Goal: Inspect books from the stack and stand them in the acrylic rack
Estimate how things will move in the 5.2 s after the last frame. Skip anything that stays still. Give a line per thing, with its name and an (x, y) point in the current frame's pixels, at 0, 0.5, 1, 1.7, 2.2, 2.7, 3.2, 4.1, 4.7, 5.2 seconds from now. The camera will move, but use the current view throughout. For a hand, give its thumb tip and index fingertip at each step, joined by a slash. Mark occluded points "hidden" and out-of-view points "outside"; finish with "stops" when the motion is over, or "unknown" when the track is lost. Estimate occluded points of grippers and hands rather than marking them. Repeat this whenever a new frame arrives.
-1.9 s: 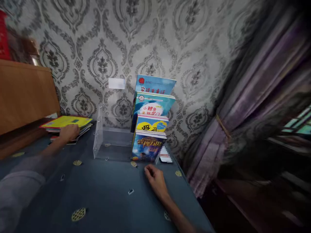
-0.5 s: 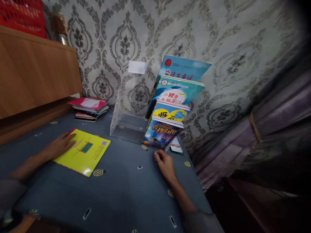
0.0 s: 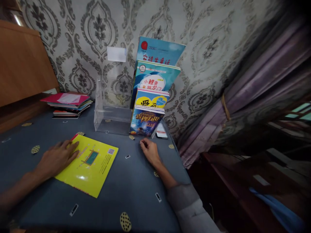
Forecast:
yellow workbook with red edge: (88, 162) (125, 162) (126, 161) (127, 162) (127, 161) (126, 160) (125, 163) (125, 163) (124, 162) (115, 160)
left hand: (76, 150)/(78, 145) (118, 154)/(114, 151) (112, 145)/(114, 145) (105, 139)/(112, 138) (105, 140)/(112, 138) (106, 137)/(110, 132) (106, 136)/(110, 131) (108, 140)/(108, 138) (113, 150)/(111, 144) (103, 147)/(103, 144)
right hand: (141, 142)/(139, 145) (143, 142)/(141, 144) (142, 144)/(139, 146) (140, 145)/(138, 146) (93, 195)/(92, 184) (100, 166)/(97, 161) (108, 148)/(106, 142) (147, 151)/(146, 146) (150, 151)/(148, 146) (142, 149)/(140, 145)

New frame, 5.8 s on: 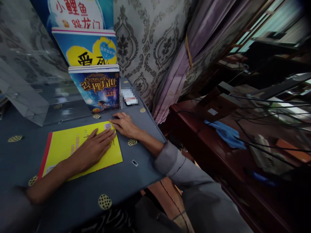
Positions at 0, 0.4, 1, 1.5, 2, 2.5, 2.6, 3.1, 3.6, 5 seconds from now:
yellow workbook with red edge: (84, 148) (83, 150) (81, 149) (86, 154) (89, 154) (86, 147) (86, 147) (91, 147) (92, 147) (88, 145)
left hand: (109, 145)/(117, 137) (114, 167)/(126, 159) (109, 166)/(124, 159) (95, 201)/(111, 202) (86, 185)/(74, 197) (85, 162)/(68, 170) (84, 158)/(71, 168) (74, 131)/(76, 123) (94, 123)/(105, 115) (115, 183)/(122, 160)
right hand: (112, 124)/(109, 121) (111, 126)/(108, 121) (112, 128)/(107, 124) (125, 152)/(119, 147) (124, 171)/(117, 168) (117, 165)/(112, 159) (116, 165)/(112, 159) (103, 141)/(101, 134) (102, 141)/(101, 133) (108, 133)/(103, 129)

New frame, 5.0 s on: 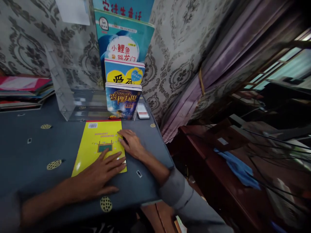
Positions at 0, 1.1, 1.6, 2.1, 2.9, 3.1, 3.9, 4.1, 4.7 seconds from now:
yellow workbook with red edge: (101, 145) (85, 176) (79, 167) (75, 137) (100, 151) stops
left hand: (117, 188)/(128, 167) (74, 228)/(106, 217) unknown
right hand: (120, 139)/(116, 134) (125, 172)/(112, 162) (119, 151)/(113, 148) (122, 145)/(125, 153) (116, 172)/(121, 154) (114, 170)/(124, 150) (105, 141)/(102, 137) (99, 136)/(97, 129) (111, 130)/(110, 123)

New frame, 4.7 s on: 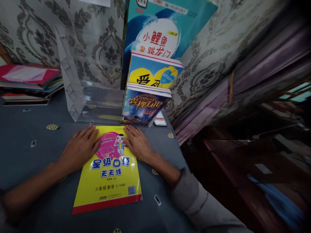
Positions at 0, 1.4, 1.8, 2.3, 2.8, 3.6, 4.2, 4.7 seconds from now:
yellow workbook with red edge: (109, 163) (107, 161) (109, 160) (103, 163) (100, 165) (102, 166) (101, 167) (100, 167)
left hand: (100, 141)/(99, 132) (123, 225)/(137, 202) (129, 198)/(139, 189) (131, 156)/(132, 153) (128, 151)/(126, 149) (128, 146)/(123, 152) (127, 146)/(124, 152) (126, 153)/(124, 152)
right hand: (123, 138)/(122, 129) (125, 140)/(124, 130) (130, 138)/(126, 128) (133, 137)/(127, 132) (139, 138)/(131, 133) (142, 137)/(136, 129) (142, 137)/(136, 129) (135, 144)/(129, 138)

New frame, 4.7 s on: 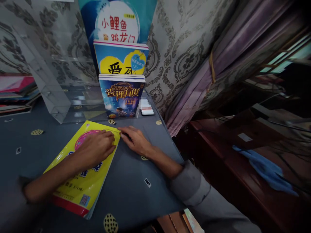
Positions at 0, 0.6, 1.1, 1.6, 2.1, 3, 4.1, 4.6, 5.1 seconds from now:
yellow workbook with red edge: (87, 162) (86, 159) (91, 149) (89, 152) (90, 153) (87, 153) (89, 161) (88, 168) (98, 151)
left hand: (114, 145)/(113, 145) (90, 184)/(102, 161) (108, 162)/(113, 146) (110, 184)/(118, 182) (107, 189)/(116, 190) (109, 187)/(119, 177) (77, 184)/(82, 165) (49, 186)/(68, 164) unknown
right hand: (121, 135)/(115, 131) (119, 137)/(113, 133) (115, 130)/(109, 126) (119, 166)/(108, 165) (121, 179)/(111, 180) (118, 198)/(115, 199) (116, 212)/(106, 200) (120, 214)/(110, 201) (129, 183)/(120, 174)

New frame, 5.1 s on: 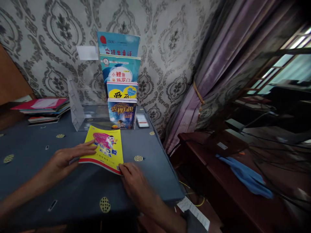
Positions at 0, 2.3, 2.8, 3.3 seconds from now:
yellow workbook with red edge: (103, 148) (84, 114) (72, 47) (69, 40)
right hand: (123, 175)/(116, 167) (93, 116)/(92, 117) (86, 67)/(84, 61) (91, 63)/(87, 55)

